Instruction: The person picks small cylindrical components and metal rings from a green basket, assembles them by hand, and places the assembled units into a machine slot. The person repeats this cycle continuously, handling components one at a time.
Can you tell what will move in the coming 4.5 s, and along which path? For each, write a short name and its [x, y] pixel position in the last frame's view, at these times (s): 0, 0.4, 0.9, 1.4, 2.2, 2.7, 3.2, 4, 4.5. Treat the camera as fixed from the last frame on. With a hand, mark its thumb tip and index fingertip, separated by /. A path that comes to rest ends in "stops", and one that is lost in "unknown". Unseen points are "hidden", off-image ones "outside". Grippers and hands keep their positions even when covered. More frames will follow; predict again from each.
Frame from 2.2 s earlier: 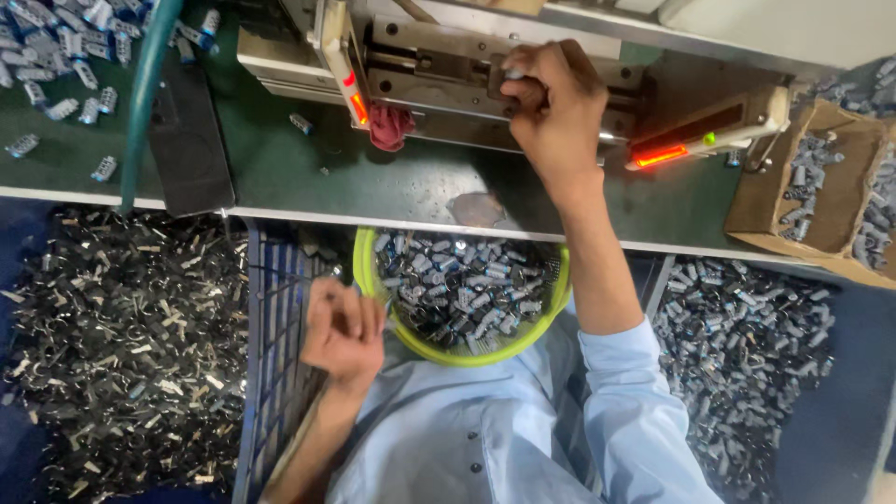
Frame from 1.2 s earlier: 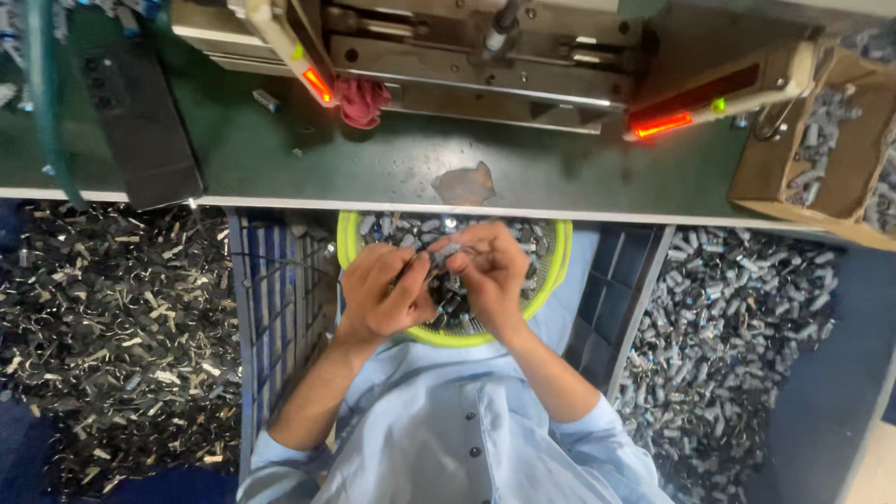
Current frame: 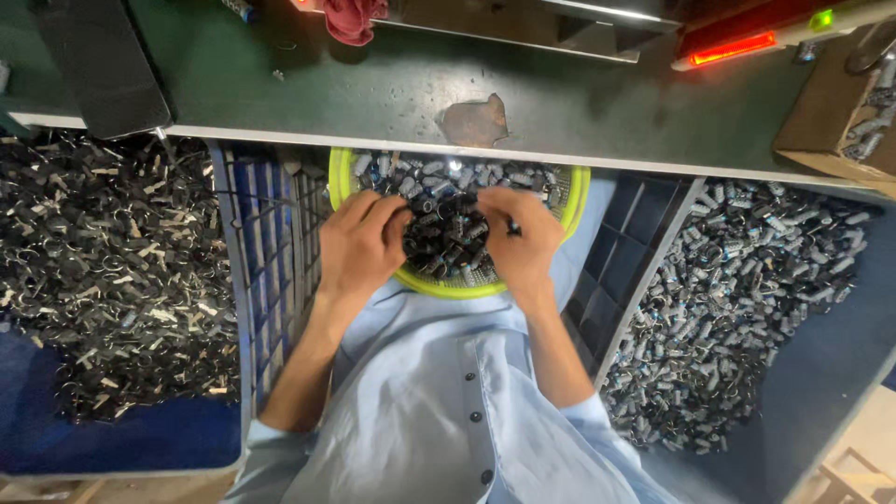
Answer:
gray and blue cylindrical component: hidden hidden [482, 208] [513, 188] hidden hidden hidden hidden hidden
gray and blue cylindrical component: hidden hidden hidden hidden hidden hidden hidden [492, 202] [502, 159]
black ring with metal tab: hidden hidden [452, 209] [450, 255] [421, 266] hidden hidden hidden hidden
left hand: [401, 212]/[400, 202] [442, 178]/[434, 177] [463, 213]/[448, 194] [460, 249]/[453, 242] [416, 269]/[424, 257] [404, 225]/[404, 224] [464, 205]/[461, 196] [466, 214]/[478, 200] [426, 222]/[434, 211]
right hand: [495, 206]/[486, 196] [477, 188]/[478, 174] [492, 212]/[501, 190] [513, 188]/[523, 180] outside [510, 191]/[501, 182] [492, 216]/[488, 186] [485, 204]/[495, 192] [498, 157]/[525, 145]

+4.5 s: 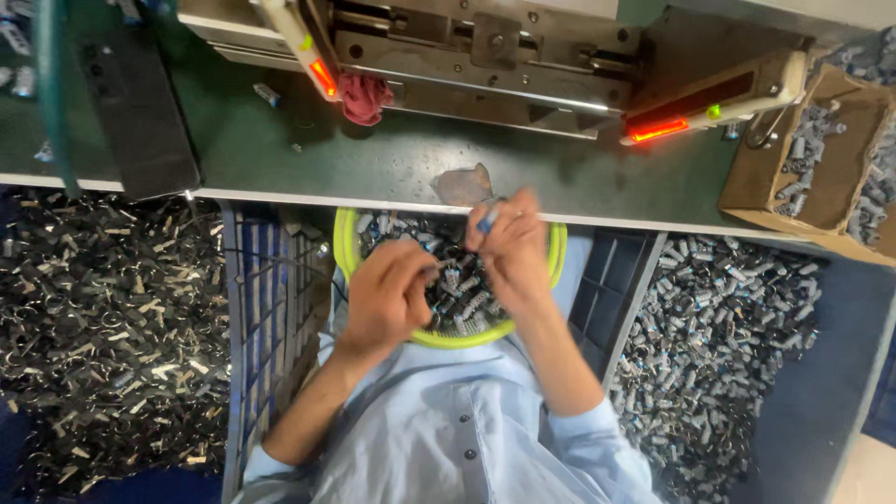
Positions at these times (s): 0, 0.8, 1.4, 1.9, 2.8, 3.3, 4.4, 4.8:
gray and blue cylindrical component: hidden hidden hidden [479, 261] [507, 17] [496, 40] stops
left hand: [421, 276]/[428, 265] [386, 272]/[391, 260] [439, 264]/[436, 249] [469, 267]/[463, 259] [419, 251]/[427, 274] [414, 253]/[409, 237] [403, 341]/[412, 314] [389, 338]/[405, 322]
right hand: [484, 218]/[507, 208] [515, 209]/[510, 210] [491, 271]/[492, 259] [490, 257]/[488, 256] [521, 38]/[513, 15] [455, 197]/[458, 175] [469, 100]/[467, 62] [492, 52]/[495, 18]

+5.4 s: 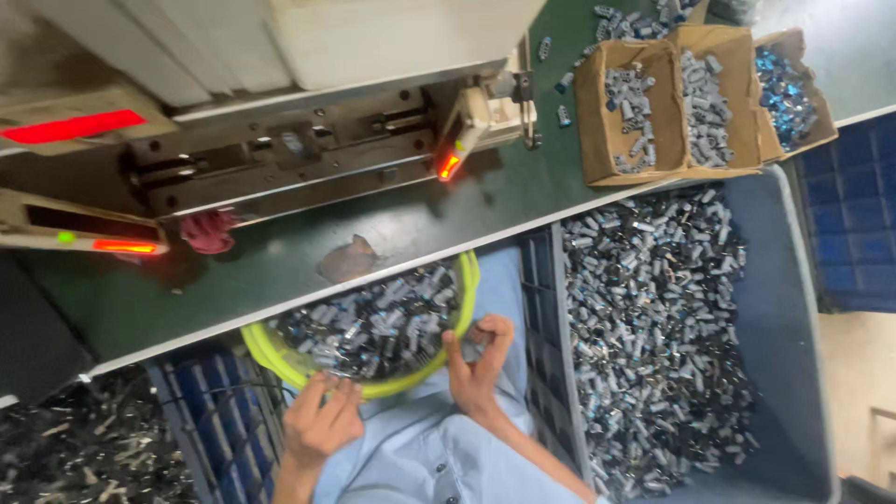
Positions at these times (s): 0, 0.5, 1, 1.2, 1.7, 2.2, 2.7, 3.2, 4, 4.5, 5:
lime green basket: [364, 311] [353, 281] [361, 283] [355, 284] [354, 334] stops
gray and blue cylindrical component: hidden hidden hidden hidden hidden hidden hidden [404, 320] [378, 215] hidden hidden
left hand: [351, 392]/[355, 384] [404, 395]/[425, 372] [456, 356]/[469, 336] [453, 344]/[456, 322] [354, 399]/[366, 378] [400, 327]/[389, 310] [376, 351]/[377, 341] [370, 345]/[365, 332] [319, 391]/[311, 369] [360, 341]/[362, 330] [376, 324]/[376, 321]
right hand: [441, 317]/[461, 307] [398, 294]/[405, 267] [398, 290]/[406, 254] [393, 290]/[410, 243] [424, 338]/[428, 305] [452, 317]/[472, 294] [412, 321]/[412, 313] [403, 321]/[420, 305] [384, 236]/[408, 222] unknown

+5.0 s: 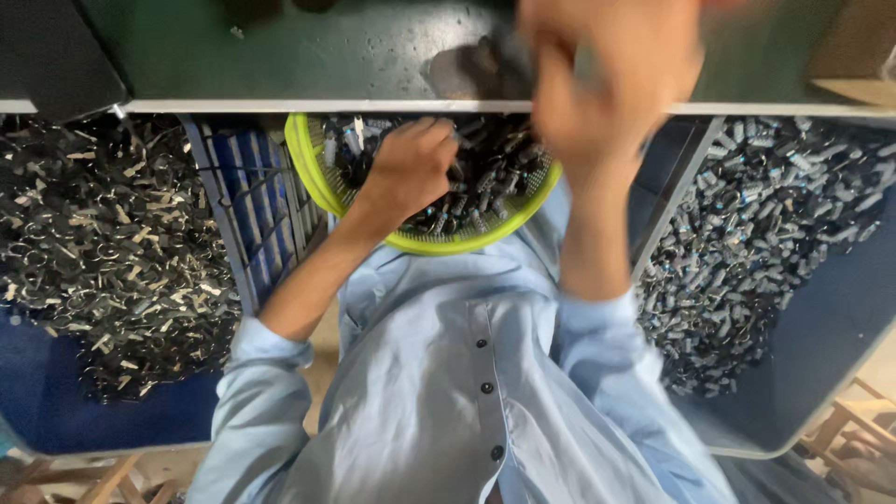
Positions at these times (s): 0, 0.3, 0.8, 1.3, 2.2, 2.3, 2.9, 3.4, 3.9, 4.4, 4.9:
gray and blue cylindrical component: hidden [468, 182] [490, 157] outside outside outside hidden hidden hidden hidden hidden
left hand: [449, 157]/[452, 153] [446, 179]/[440, 172] [449, 194]/[444, 179] [391, 185]/[413, 198] [423, 181]/[406, 155] [432, 167]/[417, 148] [406, 204]/[406, 186] [192, 235]/[179, 233] [423, 168]/[426, 166] [446, 189]/[443, 165] [461, 178]/[470, 155]

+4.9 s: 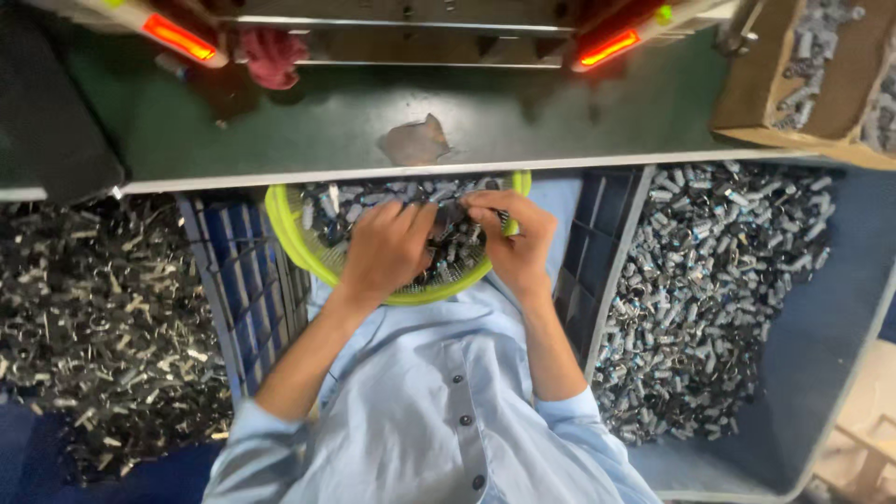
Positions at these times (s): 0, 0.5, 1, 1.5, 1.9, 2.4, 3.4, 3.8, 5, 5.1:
gray and blue cylindrical component: hidden hidden [429, 221] [483, 9] outside hidden hidden hidden hidden hidden
black ring with metal tab: hidden hidden [404, 230] [371, 271] hidden hidden hidden hidden hidden hidden
left hand: [428, 235]/[433, 215] [411, 248]/[415, 214] [408, 232]/[402, 229] [350, 235]/[375, 243] [331, 243]/[366, 255] [391, 233]/[375, 216] [398, 237]/[396, 233] [465, 250]/[442, 232] [424, 232]/[417, 227] [416, 229]/[412, 226]
right hand: [473, 209]/[470, 197] [428, 229]/[437, 212] [443, 220]/[467, 197] [486, 12]/[508, 6] outside [421, 221]/[422, 209] unknown

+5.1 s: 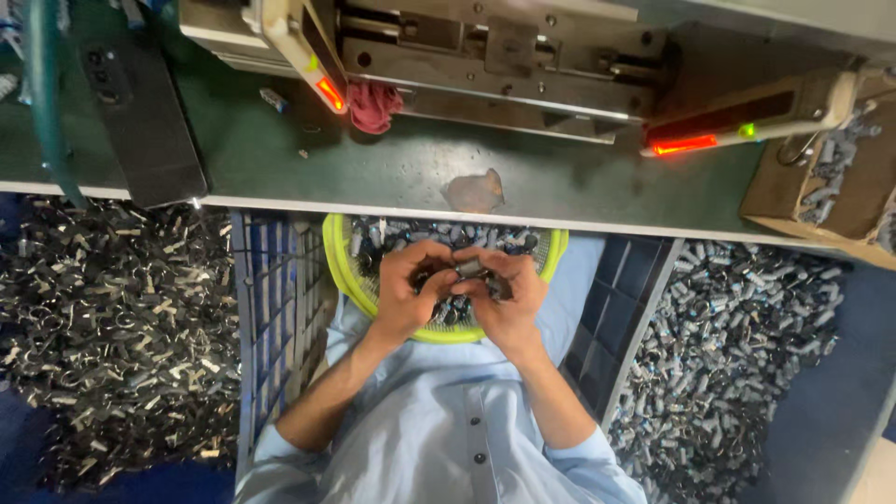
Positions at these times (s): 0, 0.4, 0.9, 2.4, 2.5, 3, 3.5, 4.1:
gray and blue cylindrical component: [469, 267] [546, 124] [517, 43] hidden hidden hidden hidden hidden
gray and blue cylindrical component: hidden hidden hidden [551, 131] [518, 49] hidden hidden hidden
left hand: [456, 273]/[452, 269] [426, 258]/[434, 251] [415, 260]/[425, 269] [313, 320]/[377, 337] [416, 326]/[428, 320] [400, 286]/[396, 287] [456, 290]/[451, 288] [489, 285]/[484, 271]
right hand: [476, 271]/[493, 265] [542, 130]/[569, 124] [540, 49]/[535, 32] [549, 141]/[570, 137] [554, 89]/[547, 70] [504, 236]/[509, 239] [474, 264]/[495, 231] [507, 271]/[523, 268]

